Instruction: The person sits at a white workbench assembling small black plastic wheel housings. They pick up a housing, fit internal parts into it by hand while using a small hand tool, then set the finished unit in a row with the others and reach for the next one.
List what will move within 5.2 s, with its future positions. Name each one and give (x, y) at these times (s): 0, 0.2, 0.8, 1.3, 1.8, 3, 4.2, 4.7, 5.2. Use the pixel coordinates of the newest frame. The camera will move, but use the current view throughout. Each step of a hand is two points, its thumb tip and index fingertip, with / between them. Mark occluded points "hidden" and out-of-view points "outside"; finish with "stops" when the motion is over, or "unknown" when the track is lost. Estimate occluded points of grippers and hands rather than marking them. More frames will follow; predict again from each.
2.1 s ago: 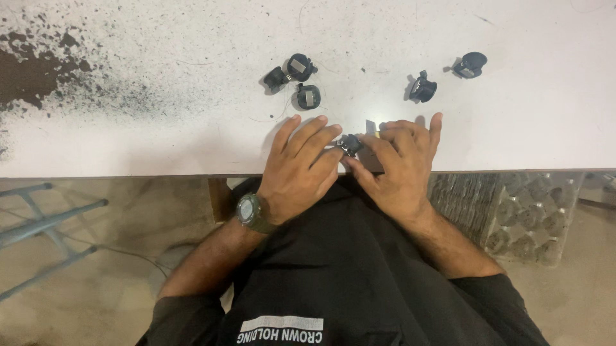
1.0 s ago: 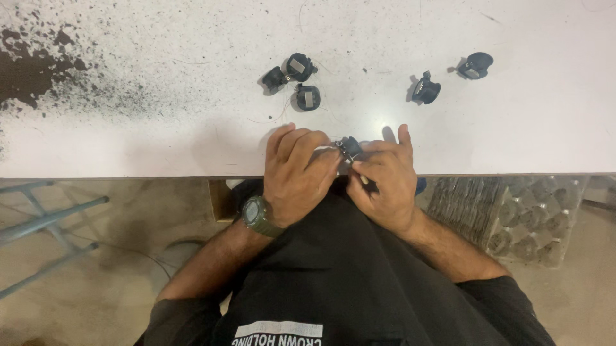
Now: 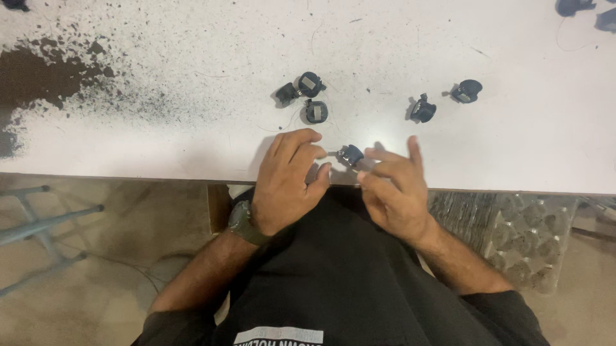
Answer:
black plastic wheel housing: (349, 156) (351, 154) (349, 160) (350, 163) (348, 161) (412, 93) stops
black plastic wheel housing: (316, 111) (316, 111) (316, 111) (316, 111) (316, 111) (319, 112) (346, 157) stops
small knife with taped handle: (360, 172) (380, 147) (363, 147) (362, 148) (369, 145) (401, 164) (365, 140) (360, 180) (360, 182)
left hand: (327, 169)/(326, 152) (334, 167)/(341, 141) (335, 167)/(334, 160) (339, 178)/(341, 170) (334, 169)/(327, 166) (322, 128)/(314, 99) (336, 175)/(330, 168) (338, 172)/(334, 161) (336, 172)/(334, 166)
right hand: (367, 178)/(362, 174) (382, 161)/(370, 151) (349, 175)/(355, 153) (345, 178)/(355, 156) (355, 177)/(360, 156) (403, 172)/(402, 169) (345, 171)/(357, 149) (356, 182)/(363, 174) (354, 178)/(358, 173)

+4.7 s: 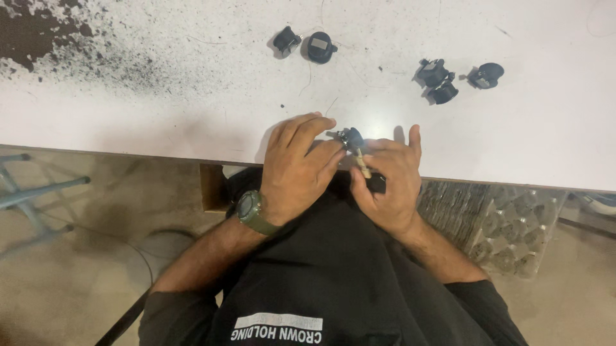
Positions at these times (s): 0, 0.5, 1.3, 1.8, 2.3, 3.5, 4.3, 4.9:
black plastic wheel housing: (351, 138) (349, 139) (348, 138) (347, 138) (349, 136) (348, 148) (353, 151) (413, 90)
small knife with taped handle: (363, 165) (363, 168) (360, 172) (361, 165) (369, 120) (374, 130) (367, 176) (418, 123)
left hand: (341, 156)/(337, 145) (339, 156)/(337, 150) (338, 151)/(337, 148) (331, 154)/(331, 145) (325, 147)/(326, 140) (334, 155)/(326, 150) (339, 165)/(332, 159) (327, 62)/(323, 38)
right hand: (358, 168)/(367, 160) (357, 163)/(361, 158) (357, 166)/(361, 164) (358, 157)/(360, 156) (348, 150)/(360, 129) (355, 161)/(365, 143) (358, 167)/(362, 163) (417, 139)/(408, 134)

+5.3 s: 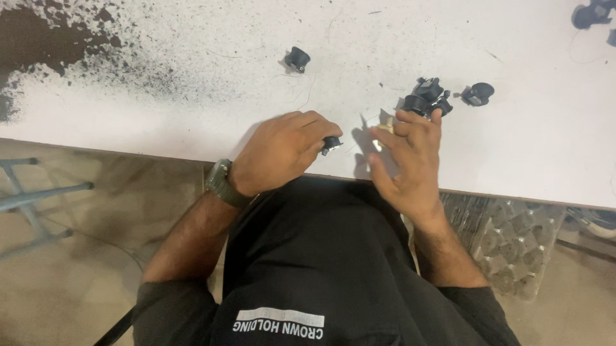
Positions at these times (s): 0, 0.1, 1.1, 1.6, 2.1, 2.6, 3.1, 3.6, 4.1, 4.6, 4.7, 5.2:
black plastic wheel housing: (330, 143) (336, 145) (352, 151) (352, 153) (351, 154) (349, 154) (348, 153) (349, 155) stops
small knife with taped handle: (385, 127) (375, 122) (378, 162) (364, 180) (362, 183) (358, 182) (357, 170) (367, 141) stops
left hand: (322, 144)/(339, 131) (325, 146)/(341, 133) (341, 167)/(342, 157) (339, 166)/(339, 159) (343, 167)/(343, 164) (337, 163)/(335, 160) (329, 160)/(331, 149) (334, 151)/(334, 143) (333, 169)/(337, 155) (332, 164)/(334, 152) (335, 166)/(337, 154) (335, 160)/(333, 152)
right hand: (374, 158)/(373, 134) (358, 162)/(363, 130) (366, 173)/(373, 166) (356, 177)/(365, 172) (353, 176)/(359, 171) (354, 180)/(359, 179) (360, 172)/(357, 169) (348, 171)/(357, 148) (348, 169)/(359, 147) (348, 168)/(360, 148) (347, 169)/(360, 148) (353, 170)/(362, 149)

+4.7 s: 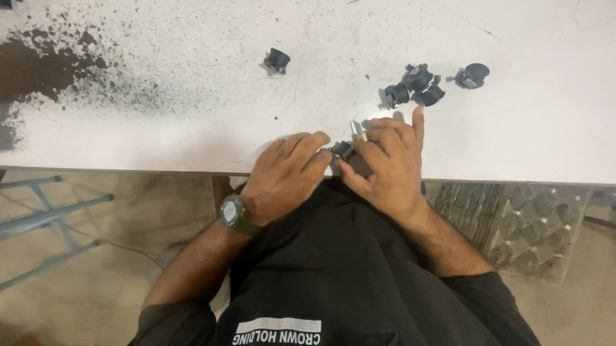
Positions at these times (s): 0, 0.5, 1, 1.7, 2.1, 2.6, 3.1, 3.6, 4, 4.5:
black plastic wheel housing: (343, 151) (343, 153) (348, 156) (352, 155) (404, 121) stops
black plastic wheel housing: (277, 62) (277, 62) (277, 62) (277, 62) (277, 62) (337, 150) (343, 146) stops
small knife with taped handle: (362, 135) (364, 136) (369, 178) (371, 180) (406, 135) (365, 128) (369, 131) (361, 171) (361, 172) (360, 176)
left hand: (327, 165)/(328, 153) (327, 159)/(325, 151) (341, 165)/(333, 161) (345, 164)/(337, 159) (265, 69)/(291, 39) (329, 162)/(341, 135) (341, 167)/(330, 153) (334, 162)/(331, 155) (332, 162)/(330, 160) (332, 159)/(329, 155)
right hand: (343, 165)/(353, 144) (349, 166)/(355, 144) (363, 173)/(365, 167) (367, 170)/(365, 163) (404, 149)/(397, 143) (344, 164)/(353, 136) (344, 160)/(357, 138) (354, 169)/(359, 163) (354, 166)/(354, 161) (353, 167)/(352, 163)

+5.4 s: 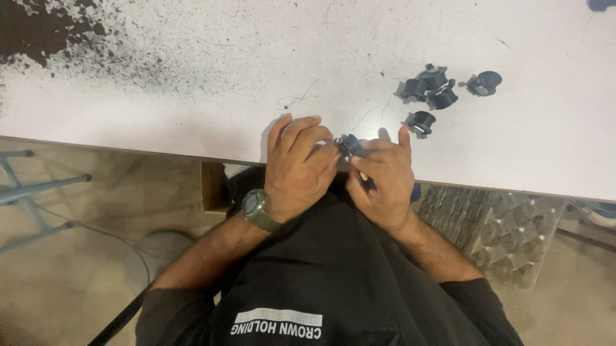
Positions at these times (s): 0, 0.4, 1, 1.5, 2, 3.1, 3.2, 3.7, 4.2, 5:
black plastic wheel housing: (349, 145) (349, 145) (346, 145) (345, 143) (350, 141) (350, 149) (348, 149) (350, 151) (385, 125) hidden
small knife with taped handle: (363, 175) (362, 178) (360, 176) (358, 174) (368, 126) (372, 169) (359, 174) (362, 178) (405, 150) (363, 92)
left hand: (336, 155)/(334, 152) (335, 157)/(336, 151) (332, 156)/(334, 151) (331, 155)/(332, 150) (338, 150)/(334, 137) (334, 154)/(324, 152) (335, 156)/(326, 153) (337, 159)/(328, 155) (321, 139)/(318, 137) (123, 129)/(116, 128)
right hand: (355, 165)/(356, 162) (357, 164)/(357, 165) (353, 163)/(355, 164) (355, 162)/(350, 161) (346, 157)/(355, 132) (360, 163)/(362, 155) (354, 172)/(361, 161) (354, 170)/(356, 166) (397, 147)/(409, 141) (364, 103)/(364, 75)

